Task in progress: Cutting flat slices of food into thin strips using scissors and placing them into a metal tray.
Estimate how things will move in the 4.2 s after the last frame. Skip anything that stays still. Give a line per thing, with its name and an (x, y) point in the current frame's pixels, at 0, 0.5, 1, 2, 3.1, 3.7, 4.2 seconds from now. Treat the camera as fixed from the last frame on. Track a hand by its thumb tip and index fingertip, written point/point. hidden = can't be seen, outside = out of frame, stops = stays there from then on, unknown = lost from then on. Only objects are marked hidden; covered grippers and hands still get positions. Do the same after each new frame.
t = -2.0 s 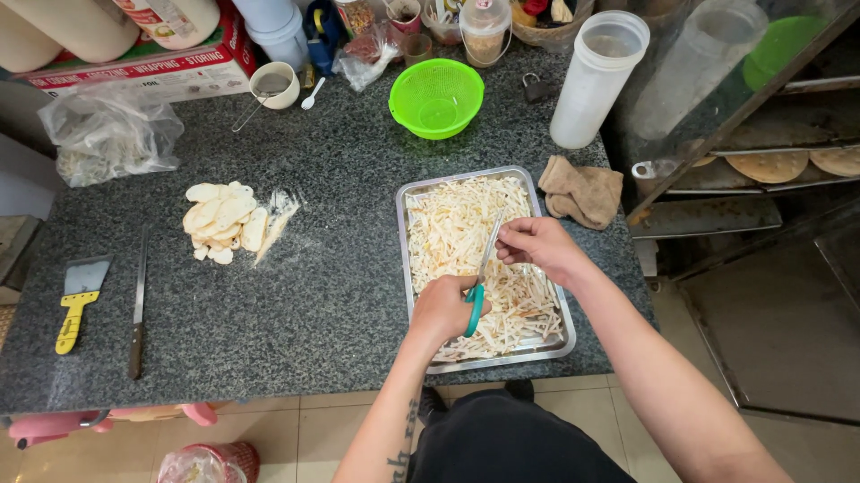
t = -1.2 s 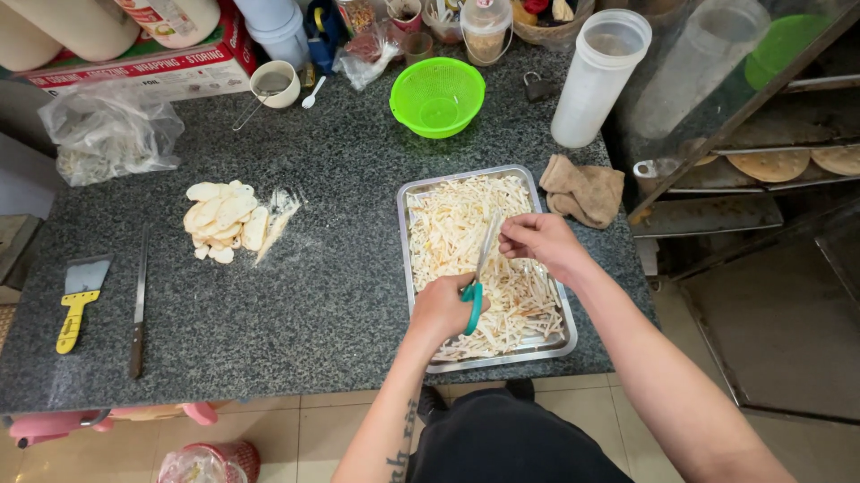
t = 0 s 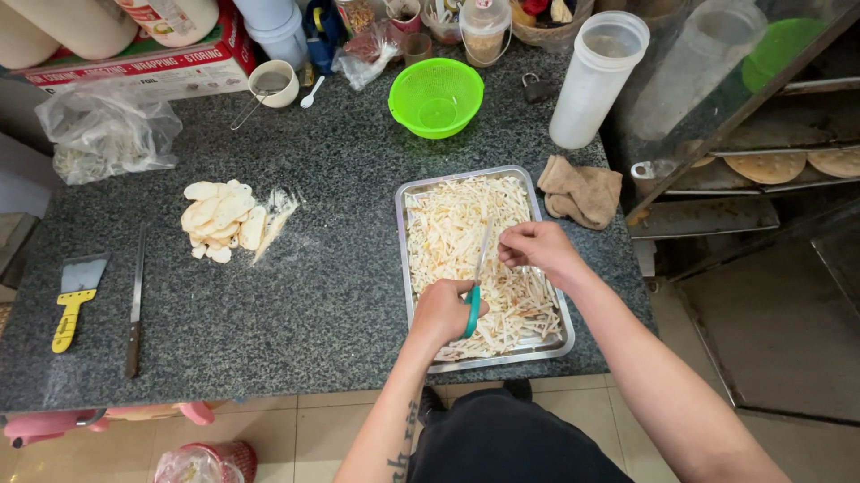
teal-handled scissors: (477, 278) (481, 278) (482, 278) (439, 280) (392, 279) (399, 280) (401, 282)
oval pale food slice: hidden hidden hidden hidden (455, 195) (444, 193) (493, 191)
left hand: (483, 308)/(479, 293) (487, 309)/(482, 292) (485, 311)/(484, 290) (451, 308)/(438, 282) (407, 296)/(396, 279) (413, 298)/(402, 283) (413, 300)/(404, 287)
right hand: (502, 238)/(501, 239) (502, 237)/(501, 238) (502, 236)/(502, 237) (520, 231)/(519, 232) (477, 207)/(470, 178) (473, 211)/(458, 183) (499, 195)/(498, 190)

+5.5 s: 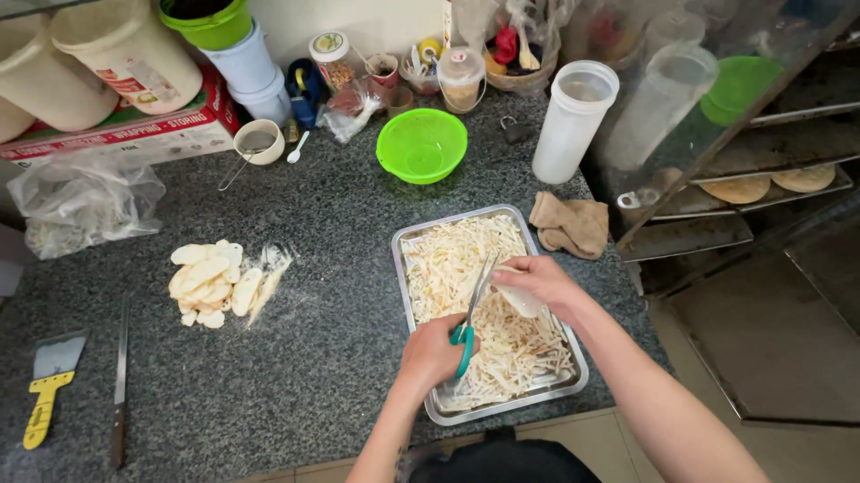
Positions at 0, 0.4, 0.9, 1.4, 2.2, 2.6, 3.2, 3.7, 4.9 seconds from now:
left hand: (479, 344)/(468, 321) (481, 335)/(476, 320) (488, 343)/(480, 337) (487, 342)/(479, 326) (487, 343)/(481, 337) stops
right hand: (492, 276)/(496, 272) (497, 277)/(500, 272) (505, 287)/(508, 284) (512, 278)/(515, 275) (507, 284)/(510, 284) (513, 282)/(515, 282) (513, 280)/(516, 278) (512, 286)/(516, 286) (507, 289)/(508, 287)

